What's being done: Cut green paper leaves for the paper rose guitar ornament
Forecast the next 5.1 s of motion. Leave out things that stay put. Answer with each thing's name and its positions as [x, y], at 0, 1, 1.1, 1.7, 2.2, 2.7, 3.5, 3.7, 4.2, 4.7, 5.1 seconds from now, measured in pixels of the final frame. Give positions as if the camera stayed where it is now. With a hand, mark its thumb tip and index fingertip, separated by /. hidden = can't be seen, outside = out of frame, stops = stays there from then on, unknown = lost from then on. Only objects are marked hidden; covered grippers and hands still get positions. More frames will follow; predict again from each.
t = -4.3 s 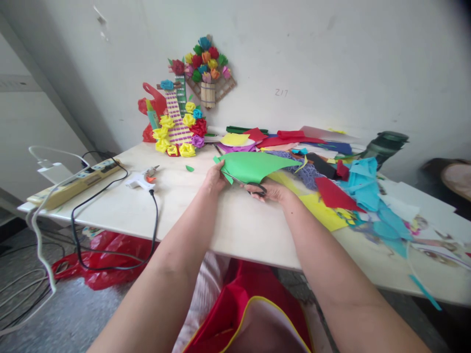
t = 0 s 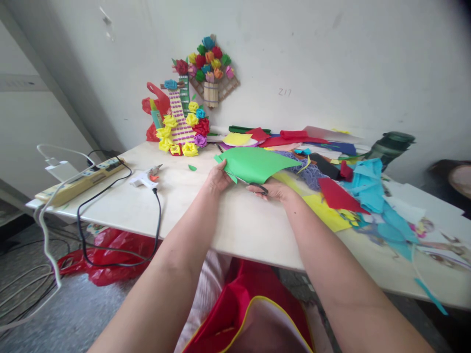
green paper sheet: [254, 164] [253, 163] [251, 163] [256, 161] [254, 164] [250, 166] [247, 153] [254, 147] [265, 145] [246, 163] [246, 162]
black-handled scissors: [252, 187] [252, 188] [250, 187] [250, 187] [249, 187] [248, 186] [258, 177] [261, 178] [262, 175] [264, 179] [261, 184]
left hand: [227, 161]/[232, 158] [226, 160]/[232, 158] [225, 160]/[230, 157] [227, 160]/[231, 157] [226, 160]/[232, 158] [226, 161]/[232, 159] [237, 167]/[235, 172] [236, 184]/[233, 182] [231, 198]/[228, 194] [236, 193]/[235, 191] [243, 183]/[240, 182]
right hand: [246, 190]/[255, 192] [244, 192]/[253, 192] [243, 192]/[251, 192] [243, 192]/[244, 191] [242, 191]/[246, 191] [242, 193]/[254, 192] [249, 181]/[257, 184] [251, 178]/[257, 181] [257, 176]/[265, 181] [261, 179]/[265, 178] [265, 177]/[264, 176]

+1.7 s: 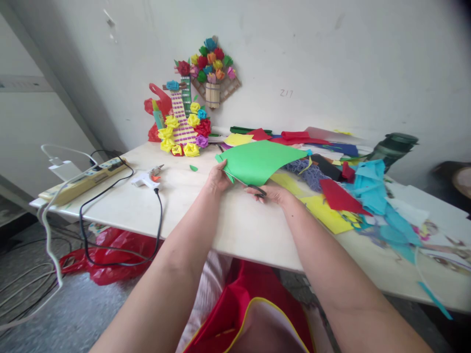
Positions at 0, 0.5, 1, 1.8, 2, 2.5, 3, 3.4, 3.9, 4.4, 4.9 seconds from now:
green paper sheet: [258, 162] [256, 164] [251, 167] [249, 153] [256, 148] [267, 146] [247, 164] stops
black-handled scissors: [252, 187] [251, 188] [250, 186] [259, 178] [262, 178] [263, 176] [265, 180] [262, 184] [271, 182] [271, 182] hidden
small green paper leaf: hidden hidden hidden [232, 198] [232, 198] [233, 201] [236, 199] [236, 199] [236, 199] [236, 193] [248, 175]
left hand: [228, 161]/[232, 157] [227, 161]/[233, 158] [228, 161]/[234, 159] [238, 168]/[236, 173] [237, 184]/[234, 183] [232, 198]/[229, 195] [237, 193]/[236, 192] [244, 183]/[241, 183] [243, 179]/[241, 179] [245, 173]/[239, 176] [244, 172]/[247, 172]
right hand: [244, 192]/[245, 191] [243, 191]/[247, 191] [244, 194]/[255, 193] [251, 182]/[259, 184] [252, 178]/[258, 181] [258, 176]/[266, 181] [262, 180]/[267, 179] [266, 177]/[265, 177] [241, 199]/[236, 194] [241, 193]/[241, 192] [251, 177]/[250, 177]

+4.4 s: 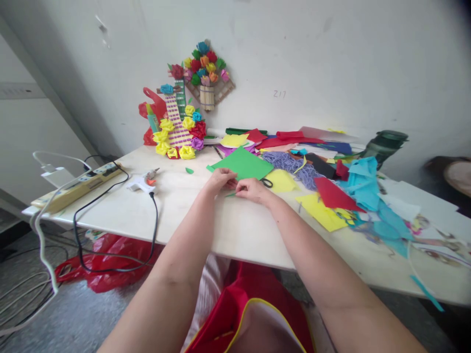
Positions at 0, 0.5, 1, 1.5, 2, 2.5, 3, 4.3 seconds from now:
small green paper leaf: [232, 194] [243, 177] [243, 177] [243, 177] [243, 177] [242, 176] [241, 176] [245, 172]
right hand: [237, 194]/[236, 193] [246, 178]/[245, 178] [247, 177]/[246, 178] [247, 178]/[245, 179] [245, 179]/[244, 179] [244, 177]/[244, 176] [242, 176]/[244, 179] [249, 166]/[251, 179]

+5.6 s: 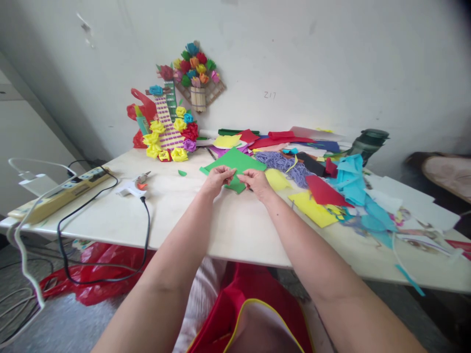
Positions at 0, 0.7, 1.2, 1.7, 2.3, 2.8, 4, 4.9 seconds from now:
right hand: [237, 175]/[243, 179] [234, 176]/[242, 179] [233, 176]/[242, 180] [235, 176]/[241, 180] [235, 180]/[232, 175] [236, 173]/[238, 174] [236, 175]/[238, 177] [238, 177]/[239, 180]

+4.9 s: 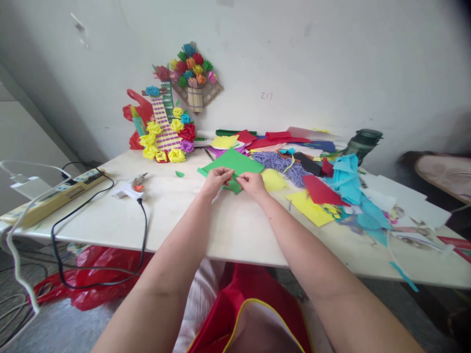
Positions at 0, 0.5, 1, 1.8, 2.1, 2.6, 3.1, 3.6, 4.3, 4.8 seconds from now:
green paper sheet: [232, 165] [232, 165] [232, 165] [232, 165] [232, 165] [232, 165] [232, 165] [232, 165] [220, 158] [233, 162]
small green paper leaf: [235, 176] [235, 175] [239, 176] [216, 161] [185, 166] [178, 174] stops
left hand: [237, 172]/[232, 175] [237, 173]/[231, 174] [240, 179]/[237, 178] [216, 164]/[216, 170] [187, 170]/[191, 171] [204, 170]/[204, 168] unknown
right hand: [236, 177]/[237, 180] [237, 173]/[238, 180] [238, 171]/[244, 177] [244, 166]/[245, 172] [243, 168]/[243, 173] [241, 178]/[241, 180] [245, 180]/[244, 180] [244, 181]/[243, 183] [247, 173]/[241, 176] [254, 159]/[248, 165]

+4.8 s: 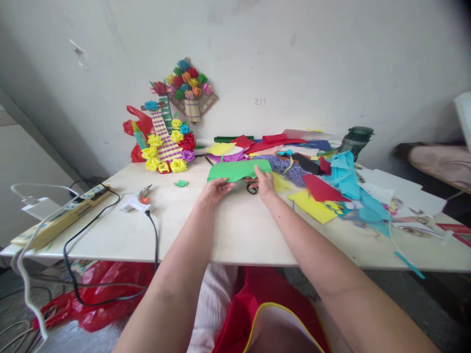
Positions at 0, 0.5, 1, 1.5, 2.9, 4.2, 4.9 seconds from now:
green paper sheet: [238, 170] [217, 161] [221, 166] [221, 166] [225, 168] [230, 169] [229, 169]
black-handled scissors: [251, 185] [247, 181] [246, 182] [246, 184] [246, 187] [241, 186] [240, 185]
left hand: [225, 180]/[227, 178] [224, 174]/[222, 170] [217, 176]/[217, 173] [216, 176]/[216, 174] [218, 173]/[218, 171] [222, 174]/[223, 170] [221, 174]/[222, 171]
right hand: [256, 164]/[250, 170] [250, 182]/[246, 178] [255, 189]/[251, 186] [252, 190]/[251, 187] [242, 191]/[249, 194] [236, 183]/[237, 190] [235, 183]/[236, 189]

